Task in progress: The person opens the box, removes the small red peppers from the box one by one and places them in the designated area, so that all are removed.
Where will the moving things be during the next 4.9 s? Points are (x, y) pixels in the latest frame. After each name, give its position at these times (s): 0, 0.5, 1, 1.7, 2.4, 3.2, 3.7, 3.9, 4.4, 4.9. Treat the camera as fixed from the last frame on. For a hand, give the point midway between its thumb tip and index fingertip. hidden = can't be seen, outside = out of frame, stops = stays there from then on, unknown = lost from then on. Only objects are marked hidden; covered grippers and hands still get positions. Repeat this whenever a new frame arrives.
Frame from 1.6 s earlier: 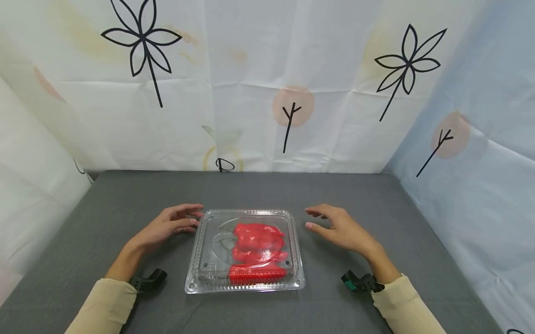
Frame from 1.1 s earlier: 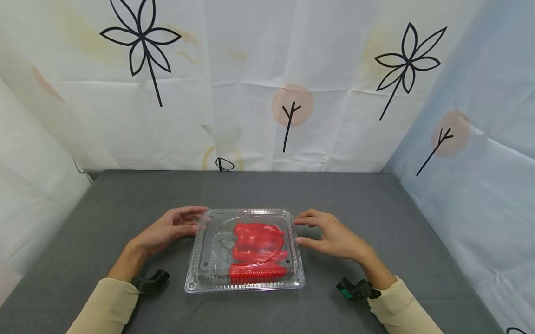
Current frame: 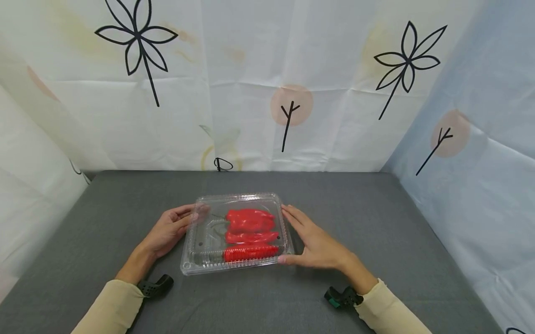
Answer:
left hand: (198, 213) (198, 212) (198, 213) (198, 213) (198, 213) (201, 216) (204, 220) (205, 221) stops
right hand: (279, 232) (274, 235) (275, 233) (277, 229) (277, 230) (283, 220) (291, 212) (292, 207) (290, 197) (287, 196)

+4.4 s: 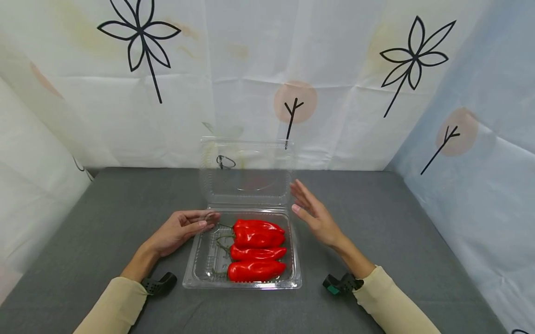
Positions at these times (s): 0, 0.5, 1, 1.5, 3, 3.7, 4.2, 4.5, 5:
small red pepper: (258, 238) (258, 238) (258, 238) (258, 238) (258, 238) (259, 239) (261, 231) (267, 219) (283, 199)
right hand: (294, 195) (290, 194) (289, 197) (293, 193) (260, 230) (257, 240) (258, 234) (268, 222) (286, 204)

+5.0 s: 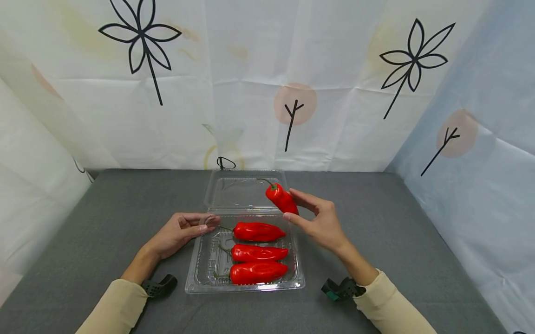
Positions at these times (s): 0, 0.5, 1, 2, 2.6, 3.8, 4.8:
small red pepper: (283, 200) (307, 186) (319, 184) (313, 201) (314, 206) stops
right hand: (286, 205) (310, 189) (322, 184) (314, 197) (314, 201) (314, 201) (305, 196)

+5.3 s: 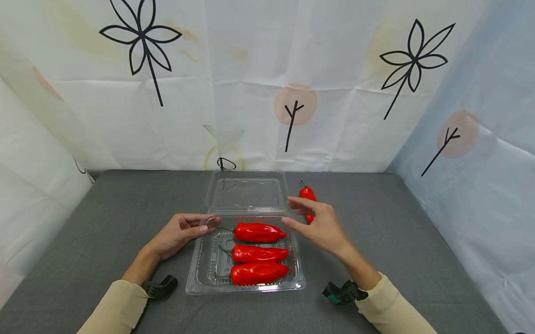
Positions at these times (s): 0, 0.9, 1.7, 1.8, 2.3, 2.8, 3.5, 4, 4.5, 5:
right hand: (284, 212) (258, 249) (253, 258) stops

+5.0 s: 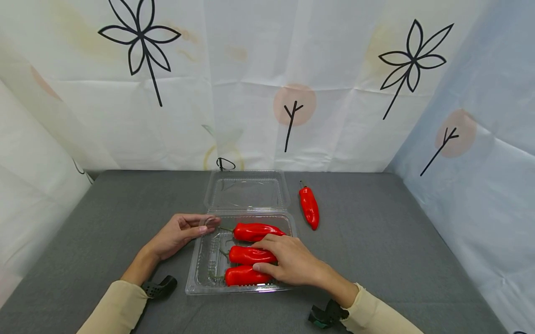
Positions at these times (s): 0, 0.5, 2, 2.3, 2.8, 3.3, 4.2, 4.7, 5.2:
small red pepper: (255, 256) (255, 256) (264, 235) (269, 228) (275, 221) (285, 211) (297, 202) (303, 198) (311, 194)
right hand: (250, 261) (251, 260) (260, 240) (266, 234) (272, 226) (283, 217) (295, 206) (302, 201) (309, 196)

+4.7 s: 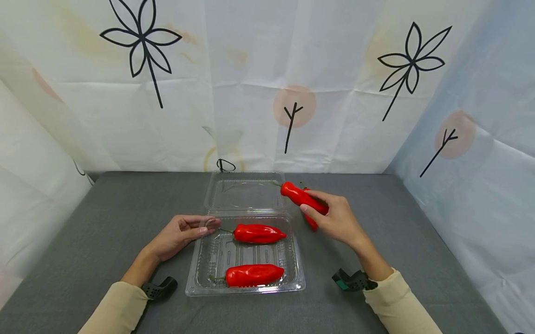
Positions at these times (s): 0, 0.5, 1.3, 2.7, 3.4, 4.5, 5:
small red pepper: (303, 199) (311, 195) (321, 188) (327, 196) (325, 200) stops
right hand: (302, 202) (309, 197) (321, 191) (328, 197) stops

